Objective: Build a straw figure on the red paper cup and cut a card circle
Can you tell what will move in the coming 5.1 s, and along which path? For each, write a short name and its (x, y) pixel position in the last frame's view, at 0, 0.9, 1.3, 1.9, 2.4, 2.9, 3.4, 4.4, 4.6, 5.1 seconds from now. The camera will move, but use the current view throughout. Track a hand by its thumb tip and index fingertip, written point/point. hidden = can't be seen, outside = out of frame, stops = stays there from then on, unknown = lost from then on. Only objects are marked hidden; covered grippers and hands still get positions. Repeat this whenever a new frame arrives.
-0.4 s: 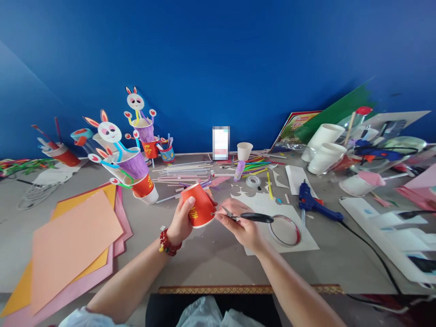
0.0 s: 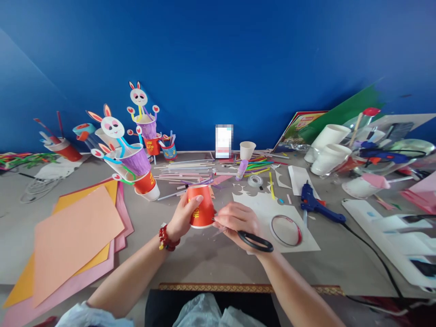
red paper cup: (201, 206) (201, 206) (200, 204) (201, 204) (204, 201) (205, 208) (207, 217) stops
black-handled scissors: (242, 235) (239, 236) (243, 230) (239, 221) (251, 209) (252, 211) (249, 214) (247, 219) (246, 209) (241, 228)
left hand: (203, 195)/(207, 196) (203, 193)/(206, 195) (203, 198)/(201, 190) (205, 199)/(202, 190) (196, 195)/(209, 188) (186, 196)/(209, 190) (210, 214)/(219, 196) (217, 223)/(223, 199) (217, 223)/(223, 198) (217, 220)/(222, 201)
right hand: (218, 224)/(214, 227) (217, 223)/(214, 227) (219, 220)/(216, 226) (217, 215)/(220, 225) (231, 205)/(233, 218) (231, 203)/(226, 202) (227, 208)/(224, 211) (224, 212)/(223, 218) (225, 206)/(227, 217) (225, 214)/(223, 220)

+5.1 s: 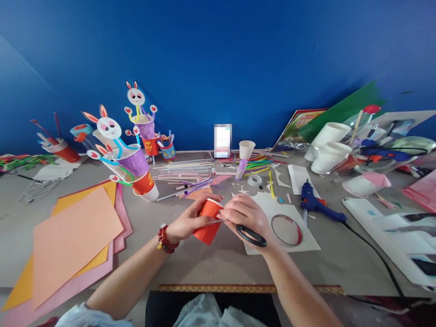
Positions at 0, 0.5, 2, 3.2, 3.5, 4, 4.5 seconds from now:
red paper cup: (208, 221) (209, 220) (209, 212) (160, 182) (144, 186) (167, 196) (167, 221)
black-handled scissors: (240, 228) (241, 208) (253, 211) (232, 228) (243, 218) stops
purple and white straw bundle: (189, 188) (189, 188) (189, 188) (189, 188) (189, 188) (198, 187) (202, 187)
left hand: (216, 220)/(221, 201) (215, 219)/(219, 199) (212, 221)/(212, 186) (151, 180)/(167, 161) (136, 190)/(155, 167) (163, 196)/(172, 183) (160, 227)/(180, 203)
right hand: (223, 215)/(222, 221) (226, 205)/(229, 218) (223, 212)/(224, 221) (220, 196)/(227, 204) (206, 186)/(200, 183) (211, 184)/(206, 182) (231, 169)/(217, 167)

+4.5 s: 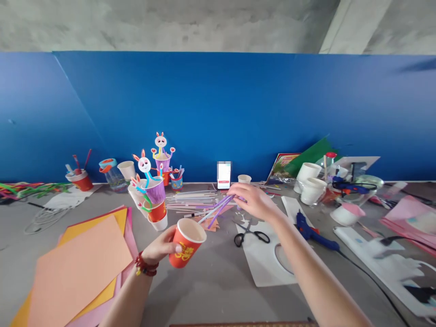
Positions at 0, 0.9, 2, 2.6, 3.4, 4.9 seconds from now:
red paper cup: (186, 243) (217, 248) (211, 242) (209, 239) (208, 244) (202, 243)
purple and white straw bundle: (217, 210) (243, 224) (227, 220) (219, 223) (215, 211) (215, 227)
left hand: (182, 246)/(195, 226) (218, 280)/(220, 232) (214, 264)/(214, 227) (212, 263)/(211, 224) (204, 256)/(214, 235) (202, 266)/(208, 230)
right hand: (235, 197)/(225, 195) (234, 235)/(233, 235) (222, 230)/(223, 233) (216, 231)/(219, 237) (206, 224)/(203, 225) (206, 236)/(203, 237)

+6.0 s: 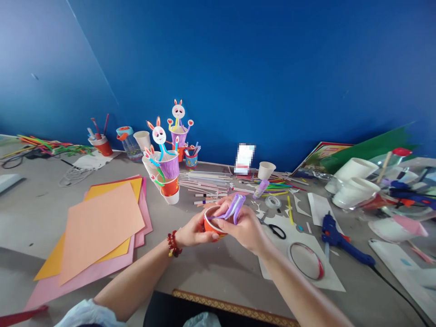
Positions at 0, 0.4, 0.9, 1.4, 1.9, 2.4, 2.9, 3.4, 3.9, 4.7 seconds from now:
purple and white straw bundle: (233, 209) (235, 207) (234, 205) (236, 209) (237, 207) (237, 206) (234, 206) (237, 204) (242, 209) (245, 213)
left hand: (217, 240)/(225, 211) (220, 241)/(225, 207) (222, 241)/(227, 208) (224, 241)/(229, 213) (223, 244)/(228, 213) (225, 241)/(229, 211) (226, 240)/(228, 212) (227, 237)/(229, 214) (212, 213)/(212, 211) (215, 213)/(216, 213)
right hand: (215, 220)/(216, 220) (216, 220)/(218, 220) (217, 218)/(222, 219) (221, 219)/(224, 220) (217, 220)/(223, 222) (219, 219)/(218, 217) (218, 220)/(216, 217) (218, 219)/(217, 220) (222, 219)/(223, 218) (224, 218)/(223, 217)

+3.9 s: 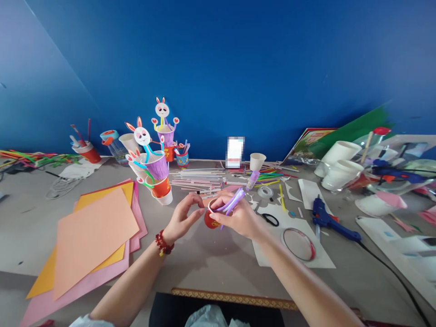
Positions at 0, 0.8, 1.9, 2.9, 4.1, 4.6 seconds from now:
red paper cup: (214, 215) (213, 214) (220, 216) (229, 245) (231, 242) (224, 229)
purple and white straw bundle: (232, 203) (235, 206) (219, 210) (234, 227) (232, 210) (227, 211)
left hand: (204, 209)/(203, 208) (206, 209)/(207, 209) (204, 208)/(204, 211) (212, 224)/(211, 227) (211, 224)/(217, 227) (213, 233)/(220, 201)
right hand: (213, 215)/(214, 213) (214, 213)/(214, 212) (213, 230)/(209, 207) (219, 225)/(217, 226) (223, 227)/(218, 221) (220, 207)/(215, 205)

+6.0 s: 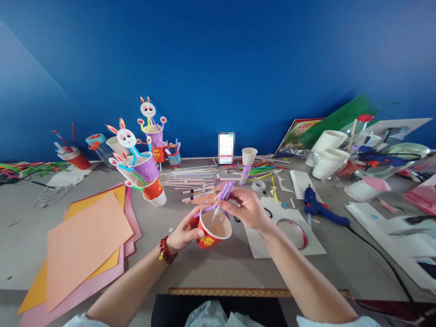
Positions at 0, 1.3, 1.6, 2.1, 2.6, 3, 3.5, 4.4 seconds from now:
red paper cup: (213, 228) (212, 226) (206, 225) (205, 216) (207, 219) (207, 221) (208, 221) (205, 217)
purple and white straw bundle: (221, 199) (221, 199) (219, 201) (217, 194) (214, 189) (217, 195) (220, 198) (220, 201)
left hand: (203, 233)/(210, 206) (203, 228)/(208, 202) (194, 229)/(202, 199) (210, 236)/(203, 200) (211, 242)/(207, 202) (211, 241)/(206, 207) (212, 241)/(207, 207) (211, 237)/(204, 203)
right hand: (218, 203)/(218, 205) (211, 208)/(209, 202) (219, 215)/(218, 211) (223, 212)/(226, 208) (217, 212)/(218, 204) (217, 214)/(216, 210) (218, 217)/(217, 212) (217, 215)/(213, 214)

